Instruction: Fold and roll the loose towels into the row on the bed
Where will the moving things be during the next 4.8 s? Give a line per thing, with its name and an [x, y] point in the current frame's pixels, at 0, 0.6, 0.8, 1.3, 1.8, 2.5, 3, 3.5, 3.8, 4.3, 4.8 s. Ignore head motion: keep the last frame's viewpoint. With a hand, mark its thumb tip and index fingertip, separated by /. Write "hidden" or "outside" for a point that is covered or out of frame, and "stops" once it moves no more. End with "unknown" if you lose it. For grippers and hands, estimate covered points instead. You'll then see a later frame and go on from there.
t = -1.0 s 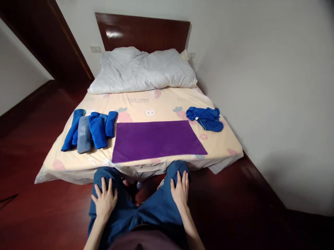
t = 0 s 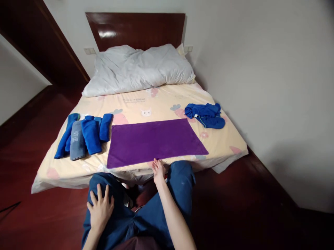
purple towel: [154, 142] [154, 142] [154, 142] [156, 139] [155, 137] [155, 137] [148, 138] [135, 122] [112, 123] [103, 160] [127, 156]
left hand: [110, 198]/[108, 186] [142, 131]/[145, 132] [151, 123]/[152, 123] [152, 121]/[151, 121] [152, 117]/[151, 116] [151, 116]/[151, 115] [139, 99]/[138, 99] [82, 80]/[81, 77] [41, 81]/[43, 77] [30, 148]/[34, 136] [80, 131]/[81, 123]
right hand: [159, 160]/[157, 160] [158, 158]/[157, 158] [159, 158]/[157, 158] [159, 160]/[157, 159] [159, 158]/[157, 159] [159, 158]/[156, 160] [168, 160]/[167, 164] [197, 103]/[206, 100] [187, 90]/[192, 87] [188, 140]/[192, 129] [173, 118]/[177, 113]

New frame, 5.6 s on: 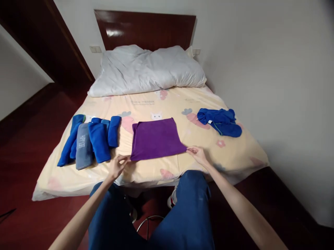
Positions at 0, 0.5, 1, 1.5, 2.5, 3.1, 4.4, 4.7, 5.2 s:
left hand: [131, 160]/[131, 157] [134, 161]/[129, 155] [135, 166]/[131, 156] [141, 127]/[138, 127] [143, 130]/[141, 124] [148, 134]/[145, 128] [127, 184]/[131, 174] [132, 176]/[138, 172] [134, 168]/[138, 164]
right hand: [186, 151]/[187, 150] [185, 154]/[189, 153] [186, 158]/[190, 157] [183, 154]/[184, 155] [165, 126]/[167, 121] [162, 133]/[163, 127] [191, 166]/[187, 159] [187, 165]/[182, 159] [182, 157]/[177, 154]

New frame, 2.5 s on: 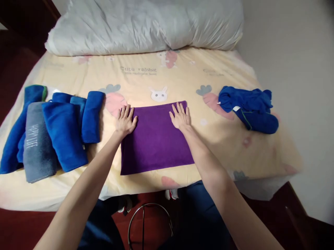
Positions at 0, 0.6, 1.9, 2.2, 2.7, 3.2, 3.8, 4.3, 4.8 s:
purple towel: [157, 138] [157, 138] [157, 138] [157, 138] [157, 138] [154, 137] [155, 149] stops
left hand: [137, 117]/[134, 107] [144, 125]/[139, 113] [109, 209]/[116, 193] [118, 196]/[127, 188] [122, 179]/[128, 173] [119, 176]/[127, 171] [107, 193]/[121, 186] [107, 198]/[118, 190] [108, 194]/[118, 188]
right hand: [171, 112]/[174, 104] [165, 123]/[168, 113] [208, 181]/[202, 171] [201, 178]/[194, 169] [193, 163]/[186, 156] [191, 164]/[185, 160] [192, 183]/[186, 180] [194, 189]/[186, 179] [197, 188]/[190, 177]

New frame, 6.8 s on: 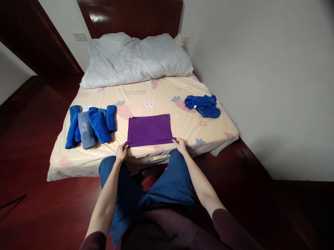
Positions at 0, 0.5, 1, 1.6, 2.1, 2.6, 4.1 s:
purple towel: [150, 131] [150, 131] [150, 131] [150, 131] [150, 131] [150, 131] [148, 138]
left hand: [128, 145]/[127, 148] [128, 144]/[128, 148] [128, 144]/[128, 147] [128, 144]/[127, 148] [127, 144]/[125, 145] [133, 150]/[136, 144] [124, 155]/[132, 151]
right hand: [173, 140]/[176, 143] [173, 138]/[176, 142] [172, 138]/[174, 142] [171, 137]/[173, 142] [172, 136]/[174, 138] [174, 145]/[171, 140] [175, 147]/[170, 143]

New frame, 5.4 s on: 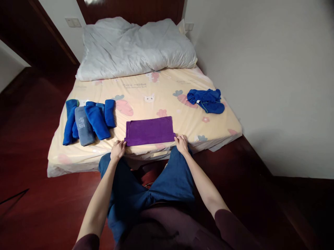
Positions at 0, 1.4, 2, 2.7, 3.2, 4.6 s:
left hand: [126, 142]/[126, 143] [130, 148]/[133, 141] [129, 144]/[133, 137] [121, 151]/[127, 146] [122, 151]/[127, 147] [124, 144]/[123, 147]
right hand: [175, 137]/[175, 140] [171, 143]/[167, 137] [172, 140]/[169, 133] [174, 146]/[168, 141] [173, 143]/[170, 140] [172, 139]/[172, 141]

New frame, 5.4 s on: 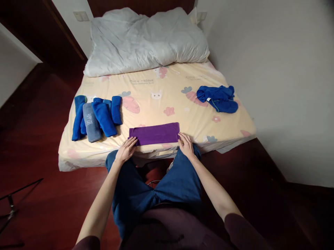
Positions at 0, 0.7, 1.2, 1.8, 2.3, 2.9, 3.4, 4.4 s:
purple towel: [154, 134] [154, 133] [154, 132] [153, 131] [153, 131] [153, 131] [158, 132] [149, 113]
left hand: [134, 147]/[137, 140] [130, 144]/[137, 137] [131, 140]/[135, 135] [131, 133]/[130, 131] [132, 132]/[129, 129] [145, 134]/[144, 125] [144, 138]/[145, 128] [142, 134]/[138, 126]
right hand: [180, 140]/[179, 133] [176, 141]/[171, 133] [178, 137]/[173, 132] [176, 131]/[176, 132] [176, 130]/[176, 133] [167, 129]/[166, 124] [174, 135]/[175, 136] [146, 106]/[152, 105]

